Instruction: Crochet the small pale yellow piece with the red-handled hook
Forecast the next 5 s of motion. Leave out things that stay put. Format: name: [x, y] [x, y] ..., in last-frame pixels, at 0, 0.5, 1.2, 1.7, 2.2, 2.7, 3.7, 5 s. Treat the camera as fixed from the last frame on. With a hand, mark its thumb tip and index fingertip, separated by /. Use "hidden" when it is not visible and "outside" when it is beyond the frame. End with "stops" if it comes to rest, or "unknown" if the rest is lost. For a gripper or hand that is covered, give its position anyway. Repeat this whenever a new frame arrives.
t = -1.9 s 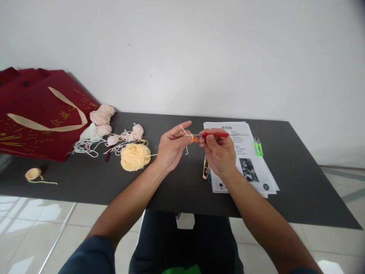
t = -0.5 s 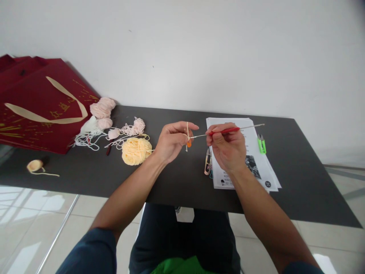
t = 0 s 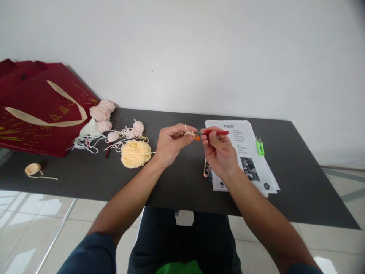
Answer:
red-handled crochet hook: [216, 132] [212, 134] [222, 133] [225, 135] [221, 143] [211, 154] [222, 136] [216, 134]
left hand: [197, 136]/[195, 131] [196, 136]/[194, 125] [195, 137]/[191, 122] [194, 136]/[190, 122] [191, 133]/[186, 123] [191, 130]/[183, 119] [198, 138]/[193, 120] [198, 136]/[194, 131]
right hand: [211, 130]/[209, 129] [205, 132]/[204, 131] [210, 133]/[214, 132] [211, 134]/[215, 134] [206, 140]/[209, 139] [197, 147]/[198, 143] [208, 136]/[211, 135] [209, 132]/[209, 131]

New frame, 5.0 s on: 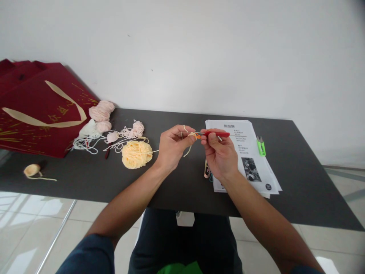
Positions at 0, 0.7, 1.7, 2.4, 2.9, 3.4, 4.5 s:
red-handled crochet hook: [217, 134] [214, 135] [219, 134] [226, 137] [224, 135] [213, 135] [224, 138]
small pale yellow crochet piece with orange marker: [194, 135] [193, 135] [193, 135] [189, 140] [187, 144] [193, 136] [190, 135]
left hand: [198, 136]/[194, 131] [197, 135]/[192, 120] [195, 135]/[191, 118] [191, 140]/[193, 124] [189, 142]/[193, 132] [196, 135]/[194, 123] [193, 134]/[190, 122]
right hand: [209, 132]/[209, 131] [205, 133]/[206, 131] [209, 133]/[211, 131] [212, 138]/[215, 136] [213, 137]/[216, 135] [207, 133]/[207, 131] [210, 137]/[214, 136]

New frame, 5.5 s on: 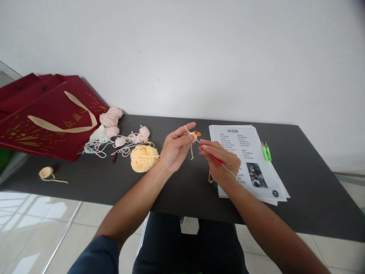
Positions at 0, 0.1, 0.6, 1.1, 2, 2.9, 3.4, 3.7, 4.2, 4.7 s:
red-handled crochet hook: [214, 157] [217, 154] [222, 154] [230, 141] [220, 139] [210, 154] [219, 144] [227, 141] [227, 143] [221, 138]
small pale yellow crochet piece with orange marker: [194, 136] [194, 137] [197, 144] [196, 147] [199, 142] [196, 138] [195, 140] [196, 141] [191, 146] [194, 144]
left hand: [195, 136]/[195, 124] [195, 137]/[196, 124] [201, 141]/[197, 129] [197, 147]/[202, 133] [203, 141]/[202, 136] [199, 136]/[194, 125] [198, 139]/[196, 127] [198, 141]/[197, 127] [193, 145]/[198, 135] [198, 143]/[198, 137]
right hand: [201, 153]/[202, 148] [203, 150]/[205, 145] [210, 150]/[209, 149] [217, 140]/[221, 140] [212, 138]/[212, 137] [201, 152]/[202, 145] [207, 144]/[210, 139] [214, 141]/[219, 138] [214, 143]/[217, 141] [216, 138]/[216, 137]

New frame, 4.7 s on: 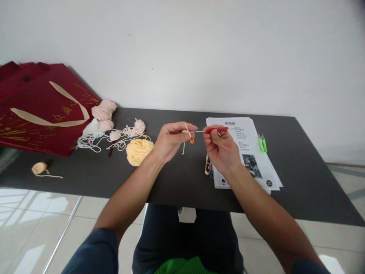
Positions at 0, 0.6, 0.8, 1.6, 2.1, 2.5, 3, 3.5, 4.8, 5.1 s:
red-handled crochet hook: [217, 129] [213, 130] [211, 131] [211, 131] [221, 131] [225, 133] [218, 144] [206, 148] [225, 134] [227, 132]
small pale yellow crochet piece with orange marker: [190, 135] [195, 133] [194, 133] [193, 133] [192, 133] [192, 133] [189, 132] [188, 128] [193, 136] [191, 138]
left hand: [193, 135]/[194, 128] [197, 134]/[197, 132] [198, 134]/[197, 123] [196, 134]/[196, 126] [195, 134]/[195, 125] [194, 133]/[193, 125] [190, 131]/[190, 125] [191, 128]/[185, 119] [194, 135]/[195, 125] [194, 138]/[196, 128]
right hand: [212, 129]/[212, 128] [209, 129]/[209, 128] [206, 129]/[206, 128] [206, 129]/[205, 129] [211, 130]/[215, 130] [212, 131]/[216, 131] [205, 140]/[207, 138] [198, 144]/[195, 138] [211, 132]/[212, 133] [213, 132]/[217, 132]

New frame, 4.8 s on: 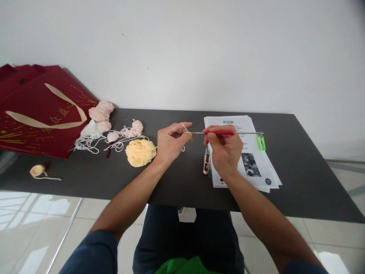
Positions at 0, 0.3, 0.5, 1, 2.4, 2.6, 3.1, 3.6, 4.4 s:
red-handled crochet hook: [221, 132] [223, 131] [222, 129] [212, 129] [207, 141] [212, 134] [227, 129] [216, 132] [216, 129]
small pale yellow crochet piece with orange marker: [190, 135] [188, 138] [189, 138] [189, 132] [191, 132] [193, 131] [207, 131] [198, 128] [194, 131]
left hand: [191, 134]/[192, 124] [191, 137]/[192, 128] [192, 137]/[193, 127] [193, 131]/[193, 128] [194, 130]/[190, 122] [197, 127]/[193, 118] [210, 126]/[204, 115] [200, 126]/[195, 116] [196, 130]/[192, 118]
right hand: [207, 131]/[209, 132] [209, 131]/[213, 131] [211, 129]/[214, 130] [206, 127]/[206, 127] [197, 140]/[197, 134] [202, 132]/[202, 128] [217, 126]/[217, 125] [206, 130]/[205, 126] [206, 129]/[210, 127]

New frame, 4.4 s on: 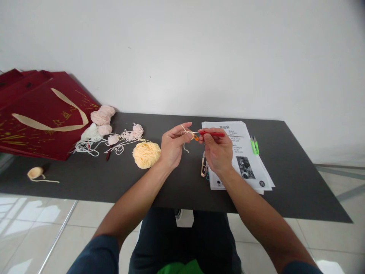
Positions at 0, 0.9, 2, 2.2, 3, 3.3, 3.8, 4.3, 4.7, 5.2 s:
red-handled crochet hook: [213, 133] [218, 134] [211, 132] [209, 132] [206, 135] [208, 146] [206, 151] [208, 150] [210, 149] [211, 148]
small pale yellow crochet piece with orange marker: [193, 135] [187, 139] [189, 137] [192, 136] [196, 136] [200, 148] [198, 150] [200, 151] [202, 153] [205, 153]
left hand: [194, 134]/[191, 124] [189, 138]/[191, 127] [191, 136]/[191, 130] [195, 135]/[195, 131] [195, 137]/[200, 132] [198, 145]/[204, 146] [197, 151]/[201, 156] [200, 153]/[203, 151] [177, 151]/[184, 144] [154, 151]/[161, 139]
right hand: [204, 134]/[207, 132] [208, 135]/[211, 134] [208, 132]/[209, 130] [205, 132]/[206, 130] [199, 134]/[203, 133] [207, 143]/[209, 146] [199, 155]/[193, 151] [199, 152]/[195, 150] [202, 151]/[199, 150] [208, 151]/[204, 150]

